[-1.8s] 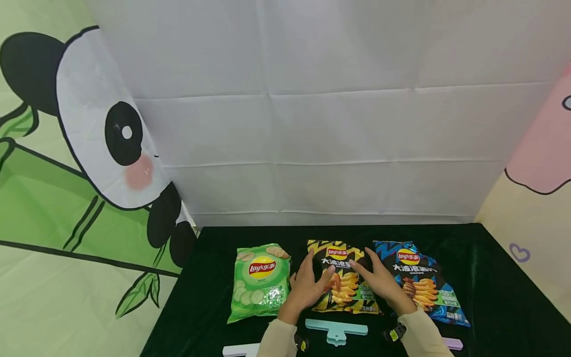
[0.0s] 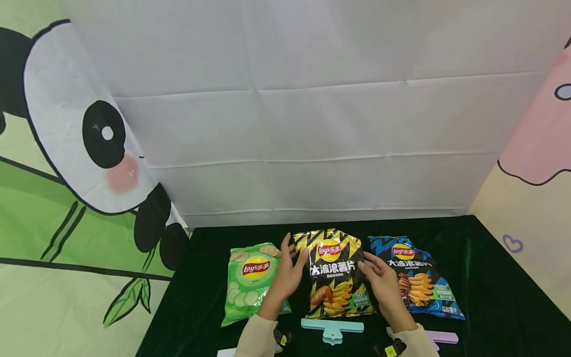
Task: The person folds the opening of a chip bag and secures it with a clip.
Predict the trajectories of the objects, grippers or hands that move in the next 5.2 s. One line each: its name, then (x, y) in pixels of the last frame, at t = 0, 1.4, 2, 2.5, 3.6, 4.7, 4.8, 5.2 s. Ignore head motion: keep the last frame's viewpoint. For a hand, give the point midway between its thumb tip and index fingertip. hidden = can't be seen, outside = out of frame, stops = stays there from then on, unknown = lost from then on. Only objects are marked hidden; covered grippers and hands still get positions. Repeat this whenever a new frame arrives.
left hand: (290, 241) (323, 238) (322, 240) (323, 242) (331, 250) (325, 242) stops

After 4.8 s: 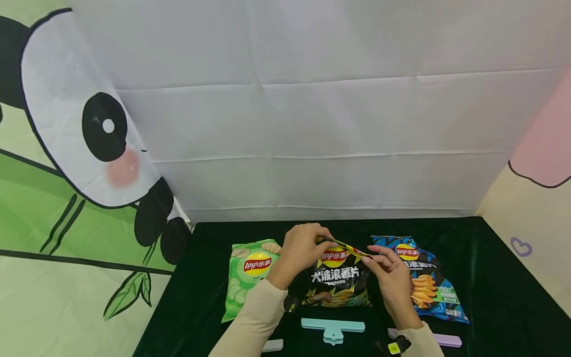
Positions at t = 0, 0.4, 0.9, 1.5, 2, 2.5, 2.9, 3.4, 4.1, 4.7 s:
light blue bag clip: (333, 328) (333, 328) (333, 328) (333, 328) (333, 327) (332, 323) (332, 320) (355, 272) (354, 249) (353, 243)
left hand: (327, 241) (328, 241) (328, 241) (328, 241) (328, 241) (328, 241) (328, 240) (328, 240) (325, 237) (325, 226)
right hand: (358, 250) (369, 254) (348, 284) (322, 338) (324, 333) unknown

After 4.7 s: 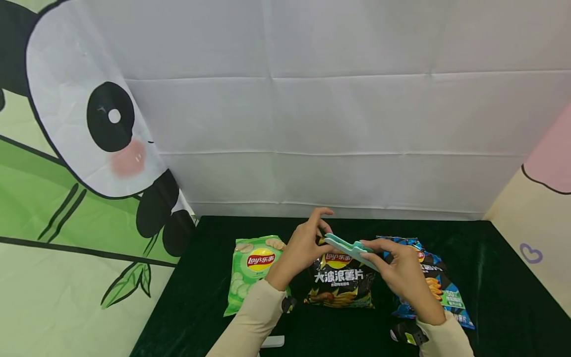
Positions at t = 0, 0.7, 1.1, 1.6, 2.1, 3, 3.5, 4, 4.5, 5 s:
black and yellow chip bag: (339, 277) (339, 276) (341, 273) (340, 268) (339, 268) (336, 266) (328, 283) stops
green chip bag: (255, 274) (255, 274) (255, 274) (255, 274) (255, 274) (255, 274) (259, 277) (257, 278) (260, 277) (269, 278)
light blue bag clip: (355, 250) (353, 249) (352, 247) (350, 241) (348, 235) (344, 234) (346, 239) stops
left hand: (328, 230) (328, 231) (315, 230) (308, 263) (314, 283) (301, 269) (234, 267) (232, 272) (235, 273) (241, 272)
right hand: (353, 248) (350, 246) (350, 243) (350, 237) (351, 232) (337, 244) (298, 258) (276, 275) (277, 279) (280, 278)

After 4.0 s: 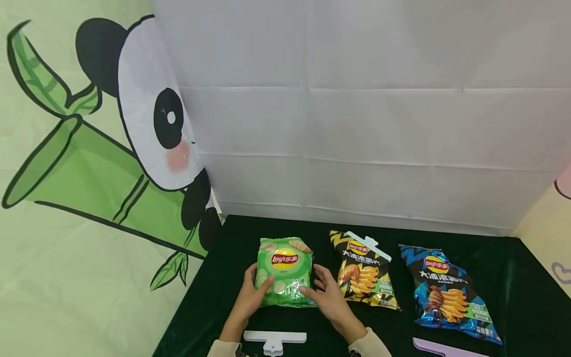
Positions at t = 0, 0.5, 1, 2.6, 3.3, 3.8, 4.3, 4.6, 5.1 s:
green chip bag: (285, 273) (286, 273) (296, 274) (358, 306) (365, 322) (365, 318) (365, 317) (368, 317) (370, 318)
left hand: (257, 267) (261, 269) (267, 268) (315, 299) (322, 284) (373, 268) stops
right hand: (301, 273) (300, 277) (304, 277) (370, 315) (374, 319) (375, 310) (380, 304) (384, 304) (392, 304)

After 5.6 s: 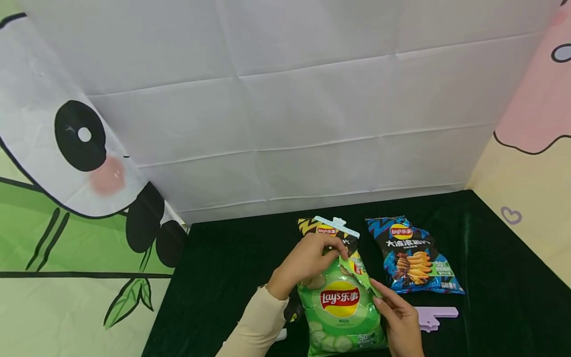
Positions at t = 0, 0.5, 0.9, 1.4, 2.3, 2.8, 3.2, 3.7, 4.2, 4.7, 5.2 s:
green chip bag: (342, 304) (341, 305) (340, 306) (338, 306) (336, 305) (336, 306) (336, 306) (331, 308) (327, 309) (326, 310) (322, 312)
white bag clip: (281, 334) (281, 334) (281, 334) (281, 334) (256, 341) (256, 323) (255, 320) (262, 258) (292, 250) (328, 257) (333, 266)
left hand: (335, 254) (340, 261) (339, 259) (314, 245) (254, 342) (249, 310) (247, 312) (251, 261) (279, 250) (316, 254) (323, 264)
right hand: (367, 285) (358, 285) (356, 286) (355, 283) (355, 285) (355, 286) (355, 286) (350, 287) (345, 286) (344, 287) (340, 287)

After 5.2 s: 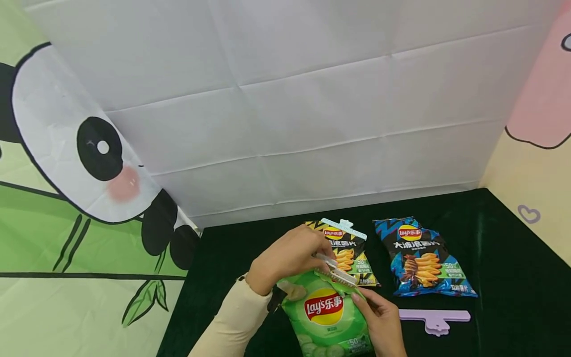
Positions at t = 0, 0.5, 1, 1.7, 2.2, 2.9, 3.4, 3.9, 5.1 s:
green chip bag: (327, 313) (320, 317) (320, 318) (319, 320) (322, 316) (322, 315) (309, 298) (272, 276) (263, 276)
white bag clip: (332, 268) (334, 277) (334, 277) (333, 276) (328, 275) (329, 274) (317, 257) (281, 236) (275, 245)
left hand: (324, 266) (325, 272) (326, 274) (328, 269) (258, 242) unknown
right hand: (344, 289) (340, 288) (340, 292) (339, 291) (343, 294) (345, 293) (330, 276) (290, 255) (277, 259)

